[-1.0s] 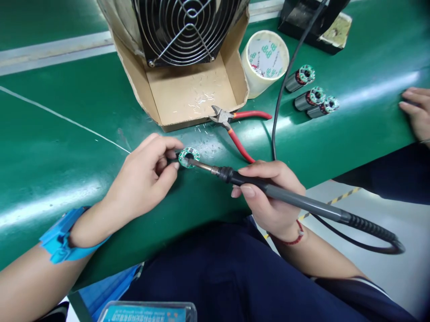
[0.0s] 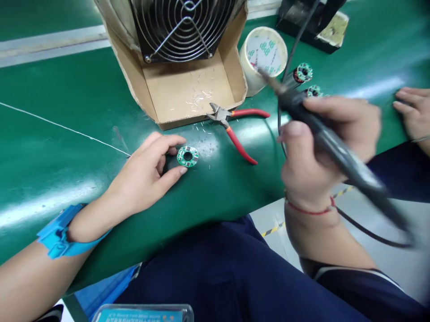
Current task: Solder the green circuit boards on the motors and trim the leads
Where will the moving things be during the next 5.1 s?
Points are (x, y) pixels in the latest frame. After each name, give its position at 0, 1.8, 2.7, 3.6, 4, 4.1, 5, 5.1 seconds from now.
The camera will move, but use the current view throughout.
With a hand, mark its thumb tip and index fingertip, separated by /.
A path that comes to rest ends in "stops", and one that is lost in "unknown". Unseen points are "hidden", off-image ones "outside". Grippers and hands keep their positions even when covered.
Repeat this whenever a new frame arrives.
soldering iron: hidden (266, 115) (324, 139) (260, 156) (236, 152) (219, 161) (293, 189) (289, 191)
solder wire: (66, 128) outside hidden (54, 103) (47, 109) (43, 108) (69, 106) (75, 99)
motor with green circuit board: (186, 157) outside outside outside outside outside hidden hidden
motor with green circuit board: hidden outside (123, 113) (205, 173) (197, 161) (194, 158) (190, 151) (190, 151)
left hand: (179, 166)/(186, 144) (48, 3)/outside (143, 140)/(134, 105) (209, 188)/(215, 159) (200, 170)/(200, 153) (192, 165)/(192, 150) (168, 154)/(179, 139) (170, 154)/(182, 141)

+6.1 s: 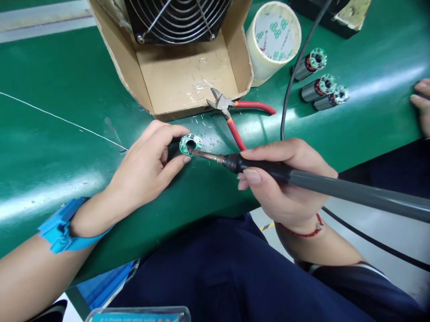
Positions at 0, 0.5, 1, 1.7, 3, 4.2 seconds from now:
soldering iron: (316, 182) (285, 114) (263, 116) (251, 155) hidden (301, 157)
solder wire: (64, 120) (65, 118) (71, 115) (54, 115) (53, 110) (71, 118)
red-handled cutters: (235, 114) (235, 114) (232, 123) (225, 162) (241, 112) (241, 112)
motor with green circuit board: (189, 145) (188, 146) (190, 152) (183, 156) stops
left hand: (184, 155)/(192, 136) (185, 156)/(189, 129) (190, 166)/(193, 137) (187, 162)/(182, 144) (185, 162)/(190, 143) (182, 163)/(191, 142)
right hand: (236, 172)/(239, 159) (265, 112)/(267, 80) (226, 138)/(241, 102) (234, 165)/(225, 147) unknown

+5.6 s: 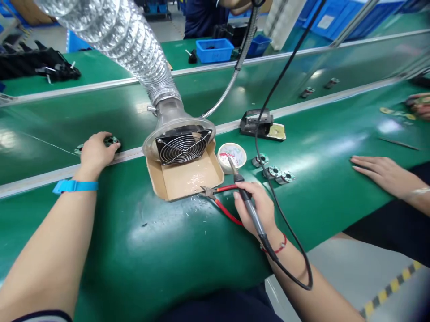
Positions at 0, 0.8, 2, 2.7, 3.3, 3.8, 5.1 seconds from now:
soldering iron: (250, 206) (262, 245) (222, 232) (211, 235) (251, 237) (251, 231) (265, 209)
solder wire: (42, 140) (86, 199) (117, 215) (116, 217) (117, 213) (125, 213) (126, 212)
motor with green circuit board: (112, 143) (182, 228) (194, 234) (189, 222) stops
left hand: (120, 145)/(111, 136) (185, 240)/(183, 218) (198, 243)/(198, 223) (182, 233)/(187, 225) (173, 223)/(176, 224) (187, 226)/(193, 206) (188, 225)/(194, 210)
right hand: (237, 192)/(233, 185) (226, 220)/(224, 202) (192, 235)/(191, 207) (193, 226)/(185, 217) (223, 232)/(219, 225) (223, 227)/(218, 223) (220, 216)/(223, 194)

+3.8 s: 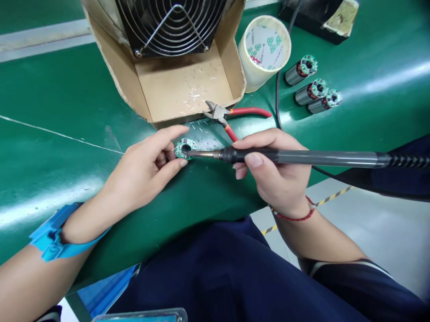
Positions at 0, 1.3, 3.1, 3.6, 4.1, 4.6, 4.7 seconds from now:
soldering iron: (299, 157) (333, 121) (363, 114) (356, 92) (308, 144) (244, 173) (238, 174)
solder wire: (62, 134) (67, 134) hidden hidden (65, 130) outside outside
motor with green circuit board: (325, 101) (325, 101) (325, 101) (327, 97) (268, 145) (197, 176) (193, 177)
right hand: (242, 155)/(232, 150) (235, 142)/(240, 112) (324, 110)/(318, 77) (315, 101)/(340, 77) (256, 162)/(268, 111) (178, 201)/(186, 143) (174, 204)/(184, 144)

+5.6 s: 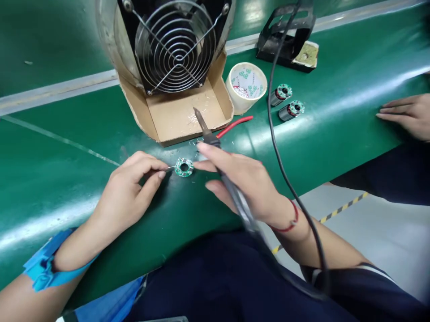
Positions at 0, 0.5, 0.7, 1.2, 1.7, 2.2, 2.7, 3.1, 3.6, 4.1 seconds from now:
soldering iron: (230, 183) (267, 194) (268, 193) (268, 187) (266, 185) (281, 165) (272, 180) (262, 177) (268, 157) (272, 144)
solder wire: (62, 140) (82, 143) (85, 148) (91, 152) (94, 159) (94, 158) (103, 148) (102, 152) (9, 117) outside
left hand: (160, 171)/(167, 172) (163, 174)/(168, 177) (166, 175)/(170, 176) (177, 176)/(184, 160) (176, 176)/(183, 160) (177, 178)/(181, 156) (169, 176)/(173, 180) (171, 175)/(176, 180) unknown
right hand: (205, 184)/(187, 153) (220, 189)/(225, 180) (219, 189)/(224, 179) (219, 185)/(224, 175) (221, 184)/(228, 174) (241, 155)/(246, 143) (238, 177)/(234, 174) (226, 172)/(224, 173) unknown

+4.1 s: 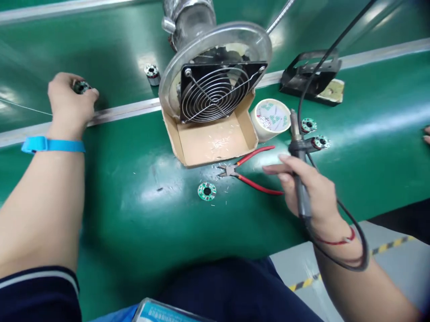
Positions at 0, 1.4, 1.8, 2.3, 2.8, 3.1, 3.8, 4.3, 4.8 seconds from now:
soldering iron: (300, 179) (285, 171) (271, 191) (273, 189) (279, 160) (295, 170) (308, 214) (264, 200) (256, 211)
solder wire: (26, 107) (110, 169) (123, 169) (125, 159) (52, 122) (12, 102) (90, 167) (122, 192) (123, 194)
red-handled cutters: (245, 170) (254, 183) (248, 200) (251, 189) (259, 172) (259, 168) stops
motor with green circuit board: (207, 191) (207, 191) (210, 196) (211, 193) (136, 121) (102, 88) (100, 103) (100, 103) hidden
motor with green circuit board: (82, 89) (138, 136) (138, 136) (138, 136) (138, 136) (138, 136) (197, 195) (220, 215) (219, 219)
left hand: (111, 93)/(90, 90) (202, 202)/(198, 179) (217, 199)/(211, 184) (215, 196)/(201, 178) unknown
right hand: (273, 175)/(271, 155) (250, 191)/(258, 172) (260, 203)/(247, 188) (256, 188)/(250, 176) (259, 161)/(256, 148) (273, 158)/(273, 135) (263, 200)/(269, 175) (224, 207)/(215, 170) (223, 207)/(212, 191)

